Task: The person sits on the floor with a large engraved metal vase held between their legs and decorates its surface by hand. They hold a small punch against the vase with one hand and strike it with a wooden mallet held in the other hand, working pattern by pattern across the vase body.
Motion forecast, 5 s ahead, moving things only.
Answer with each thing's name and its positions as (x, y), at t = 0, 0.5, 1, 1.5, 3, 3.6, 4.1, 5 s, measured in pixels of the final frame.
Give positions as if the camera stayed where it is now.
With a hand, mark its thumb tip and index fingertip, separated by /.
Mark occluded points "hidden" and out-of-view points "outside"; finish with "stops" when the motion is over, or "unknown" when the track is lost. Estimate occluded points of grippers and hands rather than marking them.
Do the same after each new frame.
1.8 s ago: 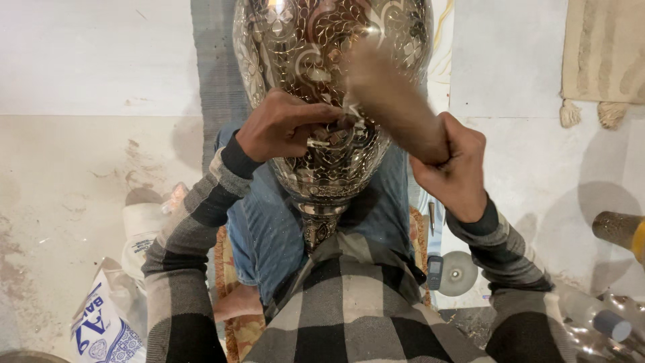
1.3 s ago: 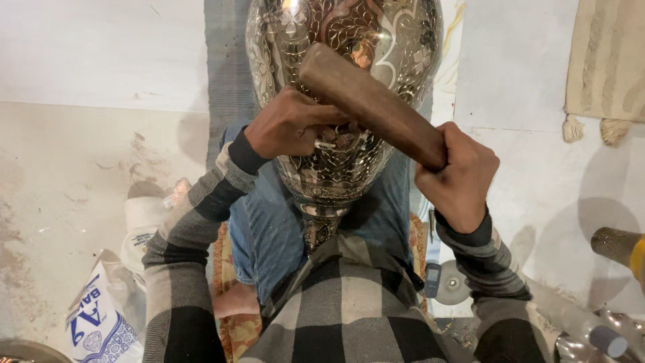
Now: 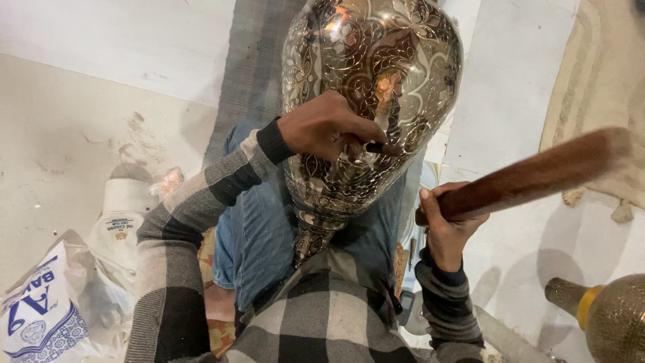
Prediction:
wooden mallet stick: (524, 178) (423, 155) (450, 163) (453, 175) (453, 193) (468, 108) (401, 85) (488, 115)
small dark metal punch: (381, 148) (380, 148) (386, 152) (396, 147) (398, 96) (387, 119) (382, 119) (351, 79)
left hand: (352, 143)/(386, 140) (351, 141)/(389, 139) (356, 139)/(393, 144) (356, 131)/(397, 132) (370, 112)/(393, 92) (353, 120)/(383, 102) (344, 124)/(384, 106) (362, 104)/(359, 75)
right hand: (423, 193)/(433, 198) (422, 187)/(431, 189) (421, 191)/(431, 196) (399, 210)/(409, 211) (395, 218)/(409, 219) (426, 184)/(445, 164) (446, 154)/(464, 130) (427, 166)/(435, 158)

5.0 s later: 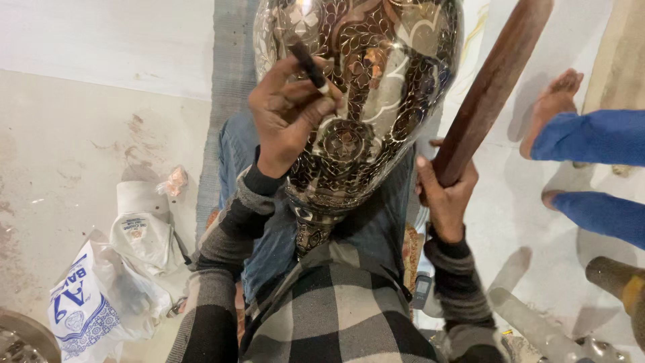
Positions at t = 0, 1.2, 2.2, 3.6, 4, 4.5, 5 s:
wooden mallet stick: (492, 89) (441, 59) (523, 68) (451, 65) (436, 65) (412, 73) (391, 76)
small dark metal punch: (311, 69) (374, 110) (371, 104) (378, 107) (376, 109) (387, 114) (383, 117)
left hand: (329, 95)/(320, 63) (342, 122)/(368, 97) (341, 107)/(364, 91) (335, 112)/(371, 93) (336, 113)/(377, 97) (344, 113)/(383, 99) (343, 109)/(389, 100)
right hand: (421, 155)/(432, 144) (465, 144)/(483, 112) (460, 125)/(481, 100) (455, 132)/(479, 115) (454, 135)/(479, 118) (453, 150)/(474, 131) (445, 156)/(462, 137)

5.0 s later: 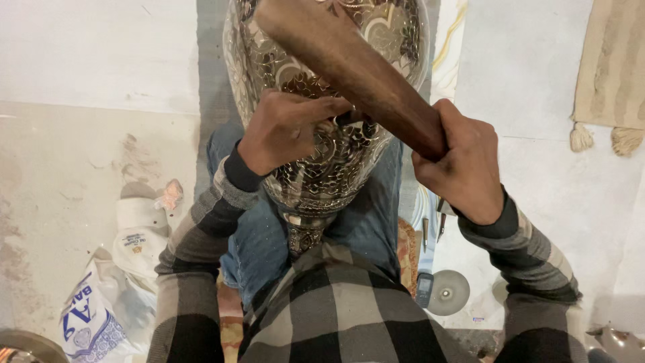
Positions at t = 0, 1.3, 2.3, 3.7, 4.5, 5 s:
wooden mallet stick: (353, 77) (427, 97) (378, 61) (416, 122) (404, 180) (401, 175)
small dark metal punch: (348, 118) (332, 108) (336, 108) (235, 71) (195, 150) (276, 84)
left hand: (310, 113)/(350, 100) (296, 115)/(323, 92) (304, 108)/(333, 95) (246, 77)/(245, 77) (213, 159)/(201, 139) (291, 103)/(280, 70)
right hand: (415, 151)/(427, 131) (378, 185)/(392, 167) (417, 148)/(433, 128) (380, 192)/(395, 175) (357, 214)/(367, 203) (367, 225)/(380, 218)

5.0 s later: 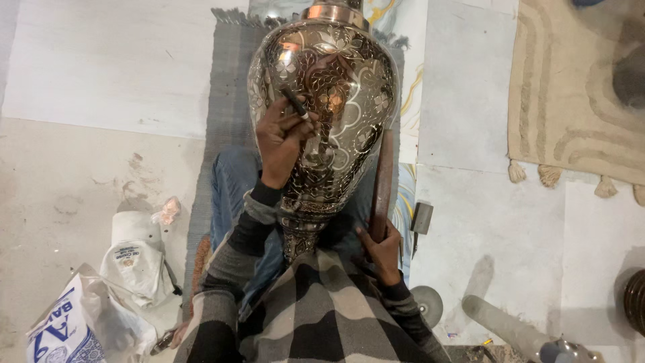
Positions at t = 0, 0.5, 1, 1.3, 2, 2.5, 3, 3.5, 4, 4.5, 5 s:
wooden mallet stick: (383, 186) (378, 124) (388, 85) (355, 92) (418, 82) (397, 82) (391, 153) (399, 177) (389, 85) (338, 51) (311, 33)
small dark metal punch: (296, 104) (336, 123) (339, 117) (337, 120) (341, 118) (337, 115) (287, 102) (342, 87) (338, 91) hidden hidden
left hand: (305, 119)/(301, 94) (311, 124)/(336, 112) (313, 121)/(341, 106) (315, 119)/(343, 106) (314, 120)/(342, 106) (311, 115)/(339, 103) (303, 116)/(291, 92) (352, 99)/(357, 86) (344, 99)/(339, 81) (337, 106)/(333, 83) (334, 107)/(330, 83)
right hand: (357, 227)/(366, 223) (372, 182)/(387, 172) (391, 142)/(407, 132) (397, 155)/(406, 135) (394, 135)/(404, 114) (402, 137)/(418, 125) (371, 196)/(383, 187) (373, 215)/(384, 210) (420, 147)/(433, 126) (427, 107)/(434, 72) (399, 105)/(410, 67)

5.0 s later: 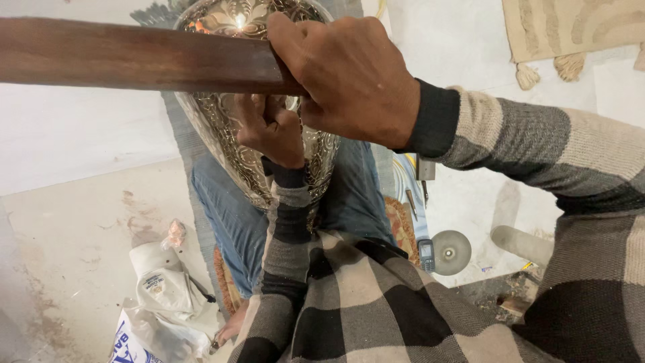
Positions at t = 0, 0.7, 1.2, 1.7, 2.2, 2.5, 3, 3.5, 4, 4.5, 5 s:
wooden mallet stick: (146, 56) (177, 55) (148, 31) (168, 31) (231, 53) (220, 42) (201, 22) (212, 7) (236, 24) (249, 30) (283, 10)
small dark metal punch: hidden hidden (266, 83) (268, 82) (271, 82) (274, 80) (273, 75) (274, 70) (277, 70) (281, 73) (283, 69)
left hand: (265, 98)/(244, 76) (262, 99)/(246, 69) (265, 91)/(250, 68) (269, 88)/(259, 69) (268, 82)/(252, 59) (266, 90)/(253, 61) (269, 80)/(259, 56) (263, 86)/(266, 59) (258, 83)/(267, 55) (262, 81)/(277, 52) (265, 78)/(279, 57)
right hand: (305, 90)/(292, 45) (316, 74)/(304, 38) (316, 77)/(298, 30) (313, 77)/(303, 27) (325, 71)/(309, 13) (330, 74)/(320, 26) (334, 69)/(317, 6) (339, 63)/(323, 6) (346, 64)/outside (347, 74)/(336, 26) (350, 69)/(353, 21)

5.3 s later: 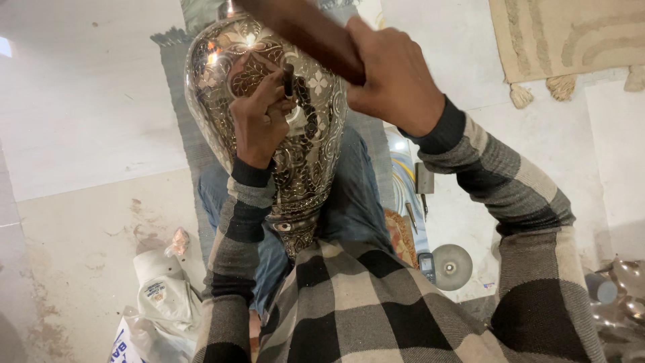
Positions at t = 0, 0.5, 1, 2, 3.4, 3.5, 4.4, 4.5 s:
wooden mallet stick: (302, 28) (270, 39) (278, 44) (313, 43) (357, 145) (344, 135) (241, 103) (197, 95)
small dark metal punch: (288, 81) (290, 85) (293, 86) (297, 87) (249, 111) (254, 116) hidden hidden
left hand: (271, 93)/(283, 68) (270, 97)/(282, 70) (273, 95)/(290, 70) (280, 100)/(299, 74) (260, 115)/(244, 97) (262, 118)/(247, 104) (259, 119)/(238, 101) (258, 128)/(240, 103)
right hand: (350, 78)/(353, 45) (356, 92)/(357, 53) (362, 104)/(360, 66) (365, 115)/(371, 94) (346, 199)/(356, 184) (347, 190)/(358, 175) (317, 105)/(298, 74) (310, 102)/(294, 72)

